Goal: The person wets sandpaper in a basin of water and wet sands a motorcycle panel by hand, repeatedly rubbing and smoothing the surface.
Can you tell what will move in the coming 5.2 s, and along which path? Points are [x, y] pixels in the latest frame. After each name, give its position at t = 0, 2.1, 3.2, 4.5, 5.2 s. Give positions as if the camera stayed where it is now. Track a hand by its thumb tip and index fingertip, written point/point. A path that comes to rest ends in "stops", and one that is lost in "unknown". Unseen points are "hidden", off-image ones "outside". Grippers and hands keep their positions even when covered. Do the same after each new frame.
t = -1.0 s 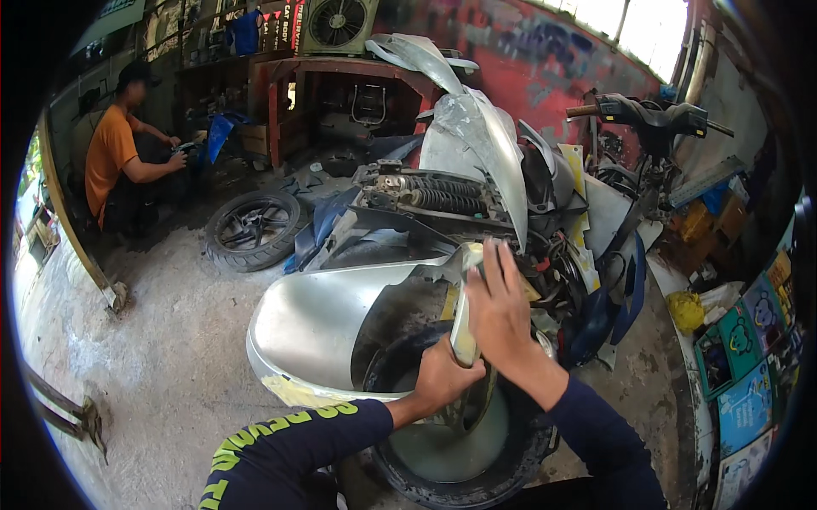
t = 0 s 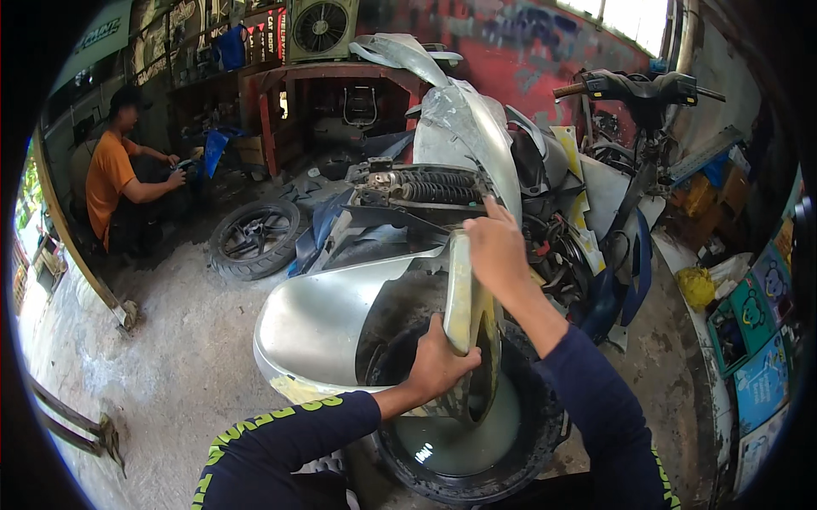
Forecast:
dark sandpaper piece: hidden [461, 355] [445, 253] [461, 286] [464, 322]
silver and yellow motorcycle panel: [380, 324] [387, 347] [379, 333] stops
left hand: [478, 347]/[455, 316] [462, 366]/[447, 308] [472, 371]/[455, 337] [473, 369]/[456, 346] [469, 370]/[451, 344]
right hand: [472, 224]/[476, 225] [465, 350]/[450, 343] [448, 284]/[442, 263] [465, 324]/[452, 300] [466, 346]/[453, 325]

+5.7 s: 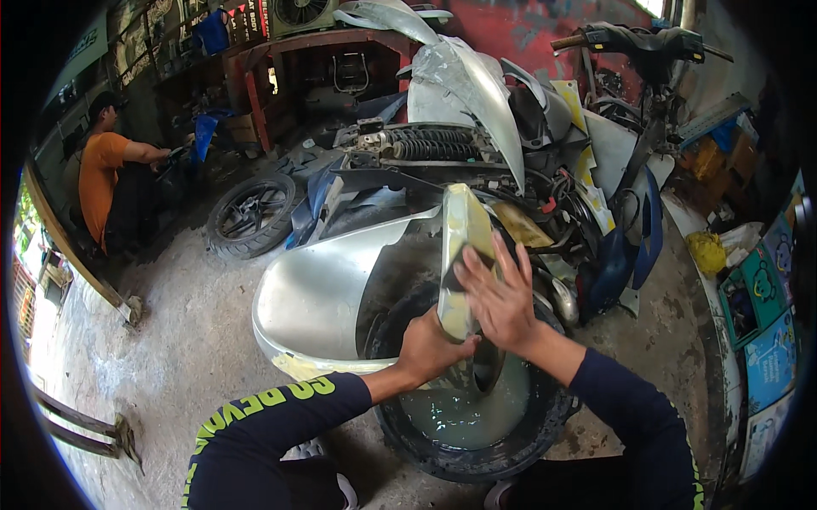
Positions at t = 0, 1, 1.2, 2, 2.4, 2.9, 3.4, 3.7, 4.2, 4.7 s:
dark sandpaper piece: [470, 264] [456, 275] [467, 232] [459, 276] [451, 234] [459, 264] [448, 300] [448, 285] [455, 221] [454, 263]
left hand: [472, 339]/[454, 311] [467, 338]/[450, 314] [471, 335]/[455, 309] [474, 334]/[454, 307] [474, 337]/[452, 308] [475, 335]/[454, 308] [471, 339]/[449, 304] [471, 335]/[440, 301] stops
right hand: [469, 304]/[456, 277] [452, 290]/[441, 268] [455, 266]/[446, 245] [465, 295]/[449, 272] [463, 277]/[443, 257] [471, 282]/[451, 262] [459, 302]/[441, 284] [463, 286]/[445, 268] [462, 264]/[445, 239] [461, 283]/[442, 262]

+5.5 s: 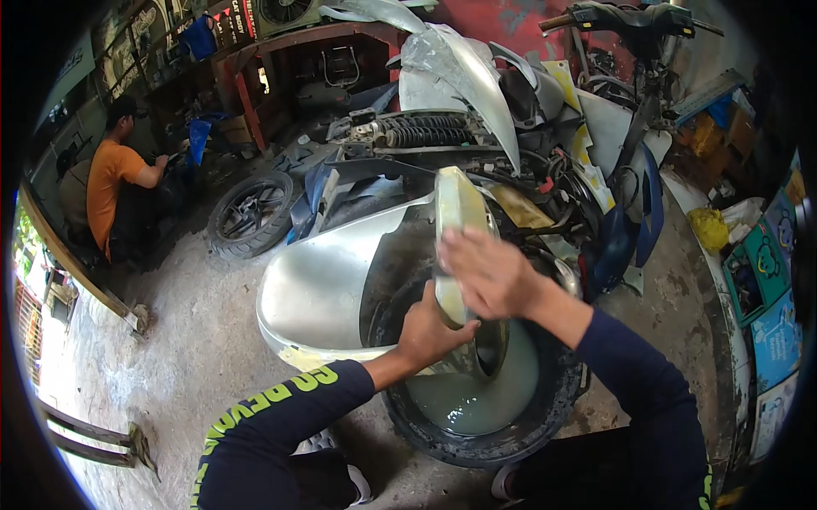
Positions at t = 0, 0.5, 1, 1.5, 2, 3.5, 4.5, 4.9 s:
dark sandpaper piece: [454, 255] [455, 196] [456, 270] [454, 203] [457, 267] [456, 275] [513, 294] [507, 313]
left hand: [477, 321]/[443, 285] [485, 324]/[449, 283] [483, 321]/[448, 284] [481, 322]/[452, 285] [482, 320]/[454, 281] [482, 326]/[454, 283] [485, 298]/[452, 220] [463, 370]/[459, 304]
right hand: [465, 261]/[447, 241] [471, 234]/[457, 216] [473, 276]/[455, 257] [463, 246]/[449, 221] [470, 277]/[449, 259] [473, 289]/[458, 272] [526, 295]/[531, 299] [518, 313]/[525, 317]

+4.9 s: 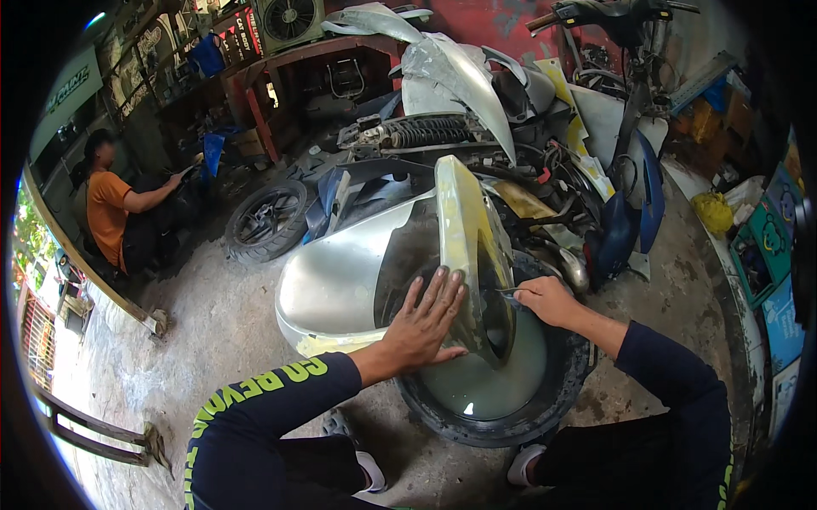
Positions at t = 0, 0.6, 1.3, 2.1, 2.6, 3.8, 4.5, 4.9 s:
dark sandpaper piece: [507, 292] [502, 341] [491, 378] [500, 316] [439, 152] [462, 138] [482, 149] [468, 162]
left hand: [467, 345]/[459, 281] [450, 382]/[467, 341] [460, 385]/[457, 380] [499, 324]/[490, 321] [472, 242]/[454, 178] [474, 207]/[463, 156] [480, 225]/[477, 179] [476, 308]/[490, 256]
right hand: [518, 291]/[525, 295] [512, 338]/[515, 335] [488, 381]/[485, 377] [499, 320]/[494, 323] [456, 145]/[437, 137] [464, 140]/[462, 131] [483, 148]/[482, 144] [463, 160]/[463, 152]

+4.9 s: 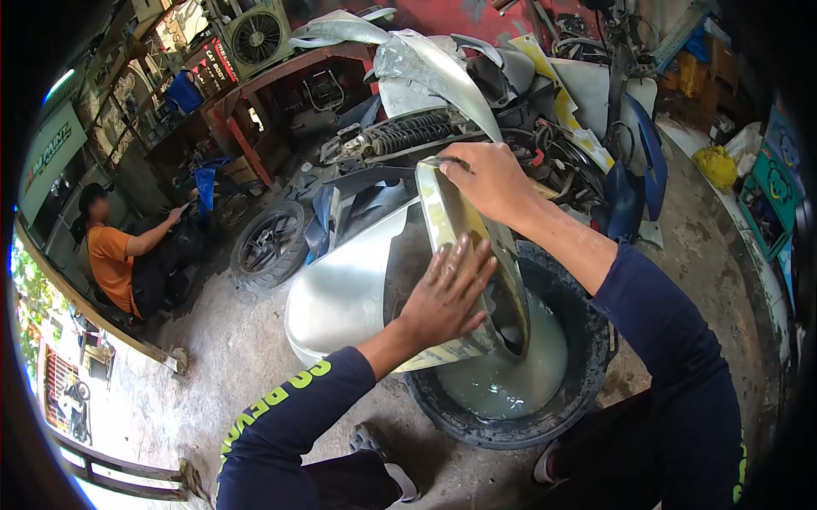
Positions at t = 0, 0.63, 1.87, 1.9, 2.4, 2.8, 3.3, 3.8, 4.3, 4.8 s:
dark sandpaper piece: [449, 162] [441, 208] [469, 305] [472, 314] [471, 281] [478, 314] [478, 311] [469, 274] [469, 291] [484, 299]
left hand: [484, 311]/[491, 256] [448, 333]/[479, 314] [479, 331]/[450, 296] stops
right hand: [443, 161]/[443, 153] [463, 216]/[444, 202] [489, 315]/[467, 304] [491, 316]/[470, 307] [485, 294]/[465, 288] [494, 314]/[472, 311] [497, 315]/[477, 310] [489, 294]/[469, 287] [483, 296]/[465, 290] [496, 302]/[477, 297]

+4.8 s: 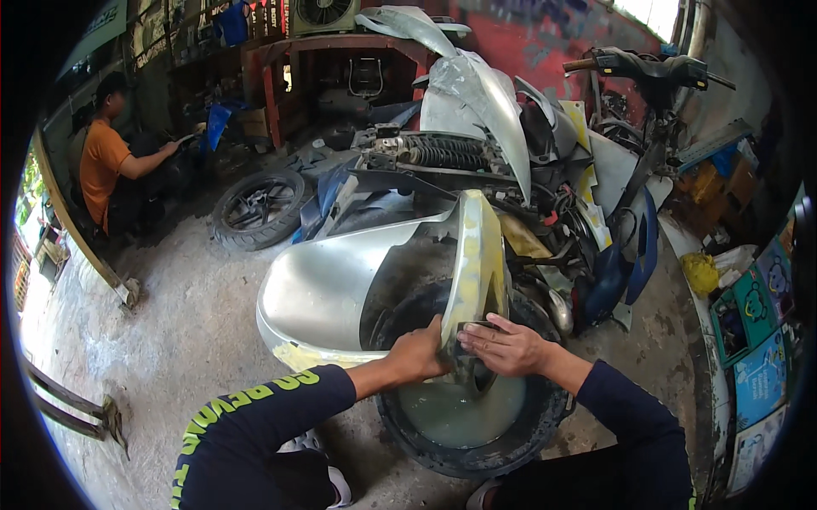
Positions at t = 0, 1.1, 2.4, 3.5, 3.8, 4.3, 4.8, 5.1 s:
dark sandpaper piece: [475, 334] [473, 291] [465, 338] [475, 277] [473, 288] [466, 320] [464, 338] [465, 304]
left hand: [451, 363]/[441, 318] [444, 366]/[434, 317] [446, 365]/[434, 320] [438, 363]/[429, 318] [436, 366]/[425, 314] [429, 364]/[425, 316] stops
right hand: [485, 340]/[469, 330] [480, 315]/[465, 299] [480, 343]/[467, 330] [481, 318]/[466, 302] [484, 328]/[468, 309] [479, 336]/[465, 319] [479, 342]/[464, 327] [478, 317]/[465, 302]

